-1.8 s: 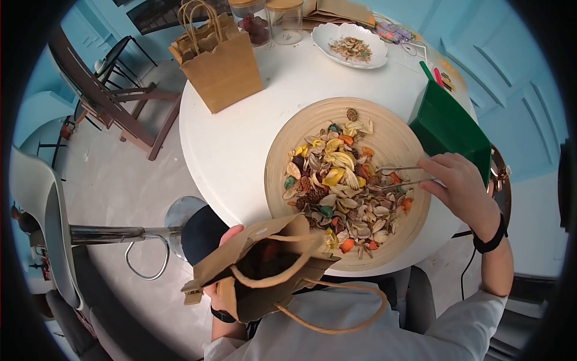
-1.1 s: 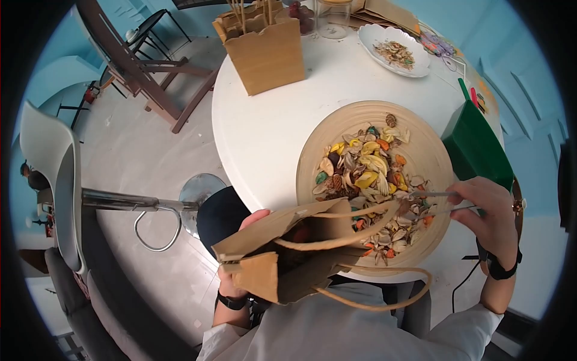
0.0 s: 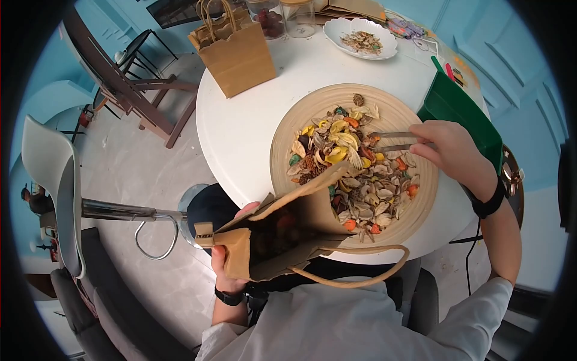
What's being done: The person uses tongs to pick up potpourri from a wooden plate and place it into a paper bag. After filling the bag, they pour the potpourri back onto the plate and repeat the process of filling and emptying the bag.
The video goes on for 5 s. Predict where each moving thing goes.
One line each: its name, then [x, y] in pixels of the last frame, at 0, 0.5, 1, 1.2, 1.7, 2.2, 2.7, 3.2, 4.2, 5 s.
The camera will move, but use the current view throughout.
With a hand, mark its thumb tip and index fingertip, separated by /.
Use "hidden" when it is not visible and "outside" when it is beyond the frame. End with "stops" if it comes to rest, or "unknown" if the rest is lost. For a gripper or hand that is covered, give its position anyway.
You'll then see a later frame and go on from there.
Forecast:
metal tongs: [406, 142] [426, 136] [376, 206] [415, 149] [419, 156] [423, 155] [423, 154] [406, 183] [405, 138] [418, 139]
right hand: [415, 150]/[418, 137] [440, 146]/[441, 130] [407, 219]/[402, 177] [435, 173]/[434, 138] [431, 164]/[434, 153] [436, 165]/[438, 152] [435, 163]/[438, 152] [419, 202]/[415, 163] [416, 149]/[419, 146] [429, 154]/[436, 139]

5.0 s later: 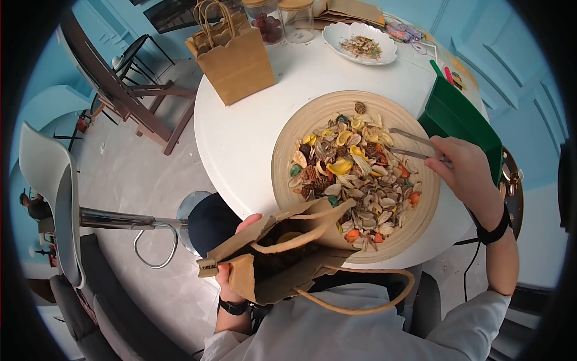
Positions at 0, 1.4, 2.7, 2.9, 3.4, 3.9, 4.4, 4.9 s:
torn brown paper bag: [279, 255] [285, 247] [252, 273] [238, 258] [211, 236] [195, 233] [201, 241] [208, 231]
metal tongs: [420, 147] [443, 187] [458, 207] [457, 208] [453, 205] [452, 204] [456, 206] [456, 208]
left hand: [220, 264]/[258, 216] [218, 262]/[254, 219] [231, 267]/[280, 233] [213, 257]/[270, 229] [192, 235]/[241, 197] [184, 232]/[226, 187] [183, 239]/[233, 196] [183, 252]/[227, 200]
right hand: [431, 162]/[438, 147] [452, 202]/[455, 183] [458, 226]/[451, 221] [463, 211]/[451, 215] [458, 216]/[448, 209] [451, 222]/[447, 208] [464, 216]/[450, 213] [460, 216]/[449, 211]

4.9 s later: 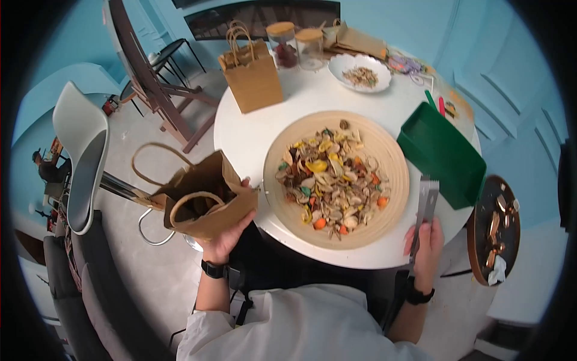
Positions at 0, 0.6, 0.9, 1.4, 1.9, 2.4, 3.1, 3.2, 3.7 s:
torn brown paper bag: [207, 199] [235, 219] [241, 220] [237, 219] [240, 214] [246, 212] [248, 212] [243, 210] [247, 215]
metal tongs: [424, 215] [418, 191] [373, 149] [364, 138] [363, 145] [371, 153] [347, 137] [353, 143] [349, 161]
colorful dried potpourri: [331, 180] [331, 180] [331, 180] [331, 179] [329, 178] [320, 174] stops
left hand: [185, 208]/[228, 180] [206, 200]/[234, 186] [213, 197]/[238, 185] [207, 193]/[239, 178] [196, 204]/[237, 181] [199, 206]/[237, 182] [196, 204]/[235, 184] [193, 206]/[235, 182] [204, 202]/[238, 185]
right hand: [426, 221]/[418, 218] [422, 205]/[430, 192] [385, 160]/[391, 149] [374, 148]/[380, 138] [375, 152]/[380, 144] [378, 165]/[382, 153] [360, 154]/[358, 130] [367, 155]/[365, 132] [362, 168]/[363, 157]

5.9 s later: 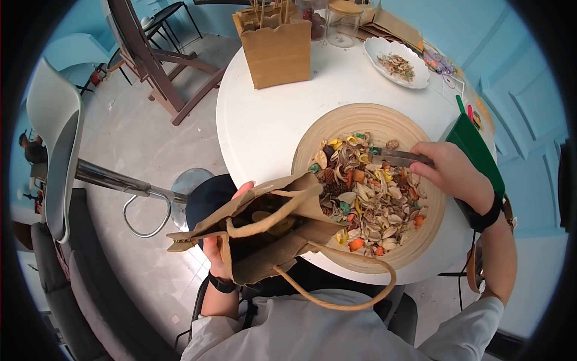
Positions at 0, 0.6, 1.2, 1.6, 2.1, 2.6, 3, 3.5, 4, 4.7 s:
metal tongs: [403, 158] [423, 147] [412, 127] [383, 140] [382, 155] [417, 158] [346, 203] [451, 169] [393, 175] [419, 165]
left hand: [188, 240]/[250, 186] [206, 234]/[250, 185] [205, 230]/[248, 188] [207, 235]/[243, 186] [202, 234]/[248, 187] unknown
right hand: [414, 171]/[418, 161] [439, 162]/[439, 155] [427, 137]/[428, 134] [392, 135]/[418, 144] [387, 155]/[412, 165] [425, 160]/[446, 171] [383, 215]/[416, 180] [456, 164]/[478, 186] [400, 170]/[430, 188] [425, 166]/[448, 186]

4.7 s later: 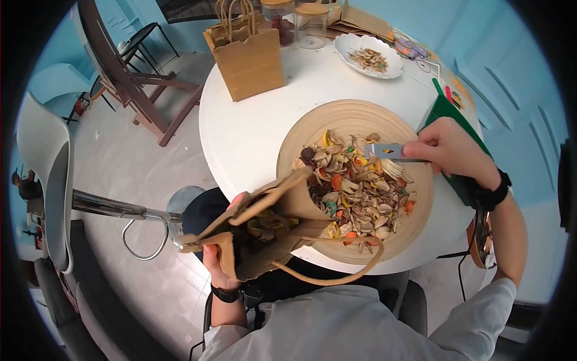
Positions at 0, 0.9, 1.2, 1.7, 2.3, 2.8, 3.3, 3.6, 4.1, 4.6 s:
metal tongs: [398, 152] [309, 205] [419, 145] [387, 174] [392, 168] [364, 192] [329, 179] [435, 158] [379, 179] [388, 168]
colorful dried potpourri: [358, 187] [346, 185] [356, 188] stops
left hand: [202, 242]/[238, 209] [214, 245]/[246, 223] [214, 264]/[242, 221] [214, 253]/[232, 222] [215, 249]/[235, 223] [220, 259]/[239, 220] [216, 262]/[234, 226] [215, 248]/[237, 225] [213, 237]/[243, 220] [215, 245]/[240, 224]
right hand: [404, 151]/[431, 168] [336, 219]/[381, 180] [431, 147]/[462, 160] [395, 171]/[429, 181] [401, 166]/[431, 180] [385, 180]/[435, 176] [356, 176]/[416, 150] [441, 157]/[474, 172] [385, 178]/[422, 188] [396, 168]/[430, 181]

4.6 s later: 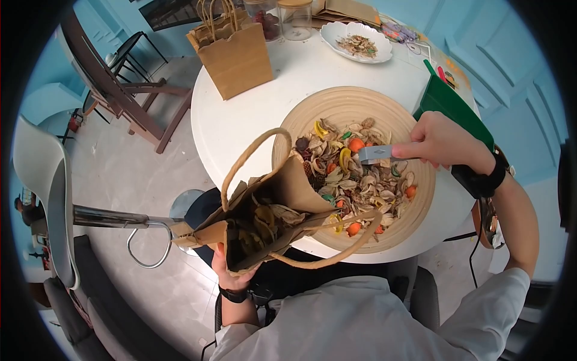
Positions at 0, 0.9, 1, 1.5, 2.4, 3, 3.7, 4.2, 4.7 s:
torn brown paper bag: [263, 218] [262, 223] [266, 221] [228, 223] [224, 210] [222, 204] [219, 199] [218, 202] [212, 201]
metal tongs: [386, 153] [338, 159] [378, 140] [451, 168] [453, 185] stops
left hand: [217, 246]/[240, 222] [219, 259]/[235, 222] [221, 266]/[231, 225] [206, 228]/[254, 208] [191, 236]/[228, 200] [188, 235]/[223, 196] [193, 230]/[223, 192] [192, 232]/[222, 194] [197, 230]/[223, 192]
right hand: [394, 152]/[430, 162] [371, 165]/[422, 149] [393, 153]/[432, 151] [462, 172]/[449, 186] [462, 186]/[446, 194] [463, 187]/[446, 195] [464, 187]/[444, 192] [467, 188]/[446, 196] [462, 185]/[443, 196]

